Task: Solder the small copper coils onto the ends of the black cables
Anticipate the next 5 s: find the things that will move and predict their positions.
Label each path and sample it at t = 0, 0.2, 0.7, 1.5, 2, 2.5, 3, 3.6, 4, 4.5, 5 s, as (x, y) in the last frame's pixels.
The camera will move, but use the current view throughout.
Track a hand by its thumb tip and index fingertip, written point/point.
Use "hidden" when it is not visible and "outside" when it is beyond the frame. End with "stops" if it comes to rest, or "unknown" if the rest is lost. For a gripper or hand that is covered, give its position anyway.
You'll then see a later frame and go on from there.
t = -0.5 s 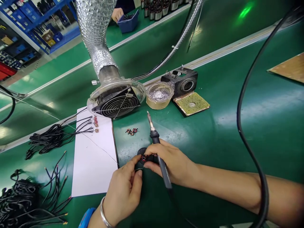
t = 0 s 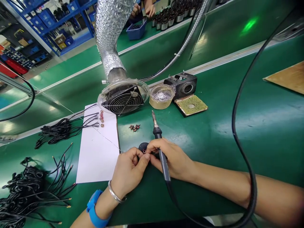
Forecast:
soldering iron: (161, 152) (161, 151) (156, 150) (154, 146) (154, 147) (157, 151) (158, 146) (155, 147) (161, 143) (156, 146) (159, 145)
thin solder wire: (107, 139) (107, 139) (107, 137) (106, 135) (107, 136) (106, 137) (109, 134) (109, 135) (110, 128) (109, 125) (111, 131)
left hand: (147, 154)/(143, 162) (144, 155)/(144, 163) (141, 148)/(138, 159) (139, 154)/(138, 157) (141, 153)/(140, 158) (140, 152)/(140, 157) (142, 151)/(139, 157) (139, 151)/(141, 155) (144, 157)/(145, 155) (144, 147)/(140, 148) (145, 155)/(142, 151)
right hand: (152, 154)/(149, 152) (152, 152)/(149, 150) (151, 151)/(142, 150) (153, 150)/(141, 144) (150, 151)/(141, 147) (150, 153)/(140, 148) (151, 148)/(142, 142) (150, 149)/(142, 147) (155, 148)/(145, 141) (151, 147)/(143, 145) (154, 149)/(145, 141)

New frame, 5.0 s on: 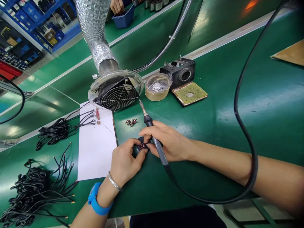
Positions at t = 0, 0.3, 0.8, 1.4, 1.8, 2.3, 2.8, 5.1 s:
soldering iron: (155, 139) (158, 142) (154, 142) (156, 140) (155, 140) (160, 144) (157, 144) hidden
thin solder wire: (107, 129) (107, 128) (108, 133) (110, 133) (106, 129) (107, 126) (102, 123) (59, 104)
left hand: (143, 150)/(140, 146) (142, 149)/(142, 145) (134, 146)/(137, 145) (136, 149)/(138, 143) (138, 149)/(142, 144) (140, 151)/(140, 149) (142, 151)/(142, 149) (80, 205)/(82, 209)
right hand: (151, 143)/(141, 137) (152, 144)/(142, 140) (147, 143)/(139, 141) (149, 147)/(141, 138) (148, 145)/(145, 142) (150, 145)/(145, 144) (149, 145)/(141, 144) unknown

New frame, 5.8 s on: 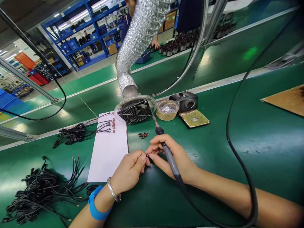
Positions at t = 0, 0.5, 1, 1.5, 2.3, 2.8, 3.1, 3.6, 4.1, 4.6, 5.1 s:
soldering iron: (167, 151) (166, 150) (161, 162) (167, 158) (166, 159) (166, 163) (177, 158) (207, 162) (204, 160) (204, 164) (204, 166)
small copper coil: (148, 155) (147, 159) (144, 157) (148, 165) (151, 170) (149, 167) (153, 157) stops
black cable: (94, 189) (97, 186) (100, 184) (96, 183) (95, 184) (97, 182) (95, 182) (95, 180) (97, 178) stops
thin solder wire: (90, 110) (90, 110) (90, 110) (90, 110) (120, 141) (121, 143) (120, 141) (122, 139) stops
left hand: (146, 154)/(148, 167) (147, 157)/(147, 163) (141, 155)/(142, 163) (149, 158)/(146, 168) (150, 166)/(148, 174) (149, 161)/(147, 169) (145, 160)/(146, 164) (145, 156)/(147, 159) stops
right hand: (151, 156)/(151, 144) (150, 156)/(151, 146) (147, 159)/(150, 156) (151, 158)/(152, 154) (151, 160)/(149, 155) (155, 161)/(147, 158) (162, 155)/(152, 148) (183, 157)/(175, 153) (181, 156)/(174, 152) (179, 159)/(171, 155) (180, 161)/(171, 155)

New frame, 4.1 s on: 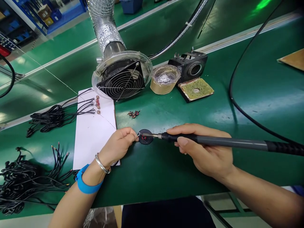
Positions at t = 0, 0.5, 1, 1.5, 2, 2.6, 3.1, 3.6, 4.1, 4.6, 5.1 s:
soldering iron: (207, 141) (208, 147) (209, 149) (211, 149) (152, 140) (154, 141) (154, 144) (215, 169) (214, 168) (217, 176) (223, 171)
black cable: (76, 173) (76, 172) (76, 172) (76, 172) (74, 174) (77, 173) (79, 175) (81, 179) stops
thin solder wire: (108, 122) (108, 121) (108, 121) (108, 121) (107, 123) (101, 126) (103, 129) stops
left hand: (134, 138)/(136, 141) (135, 137)/(137, 141) (135, 138)/(137, 142) (136, 137)/(137, 142) (137, 137)/(137, 143) (138, 135)/(136, 145) (138, 138)/(138, 147) stops
right hand: (176, 136)/(169, 133) (175, 141)/(166, 138) (176, 143)/(166, 139) (181, 143)/(171, 136) (146, 139)/(138, 140) (147, 139)/(138, 137) (145, 142)/(137, 139) (183, 156)/(174, 148) (182, 157)/(173, 149) (184, 162)/(173, 154) (187, 154)/(183, 141)

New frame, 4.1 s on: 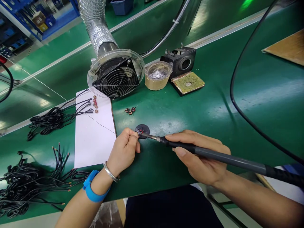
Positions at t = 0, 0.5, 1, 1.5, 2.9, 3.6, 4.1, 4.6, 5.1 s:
soldering iron: (204, 153) (207, 159) (210, 153) (152, 133) (155, 139) (212, 138) (209, 140) (213, 143) (210, 141)
left hand: (136, 133)/(137, 141) (136, 133)/(137, 142) (136, 134)/(138, 141) (135, 134)/(137, 141) (141, 136)/(140, 143) (139, 131)/(139, 138) stops
right hand: (176, 146)/(167, 139) (177, 150)/(167, 143) (179, 142)/(174, 129) (142, 133)/(136, 133) (145, 138)/(135, 135) (181, 135)/(174, 128) (180, 137)/(172, 131) (184, 138)/(174, 132) (183, 137)/(175, 130)

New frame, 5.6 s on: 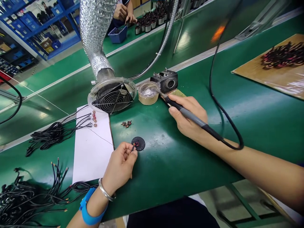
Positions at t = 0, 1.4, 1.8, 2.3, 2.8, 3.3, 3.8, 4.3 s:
soldering iron: (188, 114) (157, 143) (157, 149) (156, 151) (157, 147) (158, 143) (158, 145) (160, 143)
small copper coil: (136, 144) (145, 150) (146, 151) (148, 153) (149, 155) (149, 149) (149, 150) (148, 151)
thin solder wire: (101, 137) (103, 136) (105, 130) (105, 128) (104, 131) (104, 133) (104, 134) (106, 139)
left hand: (136, 149)/(134, 152) (135, 155)/(138, 155) (137, 160)/(143, 155) (139, 162)/(143, 159) (137, 157)/(140, 157) (136, 156)/(138, 159) (138, 158)/(140, 158) (135, 159)/(138, 156)
right hand: (170, 109)/(169, 96) (148, 151)/(143, 143) (150, 153)/(140, 148) (149, 155)/(138, 149) (150, 157)/(138, 146) (147, 154)/(141, 141) (147, 155)/(141, 143) (149, 156)/(140, 142)

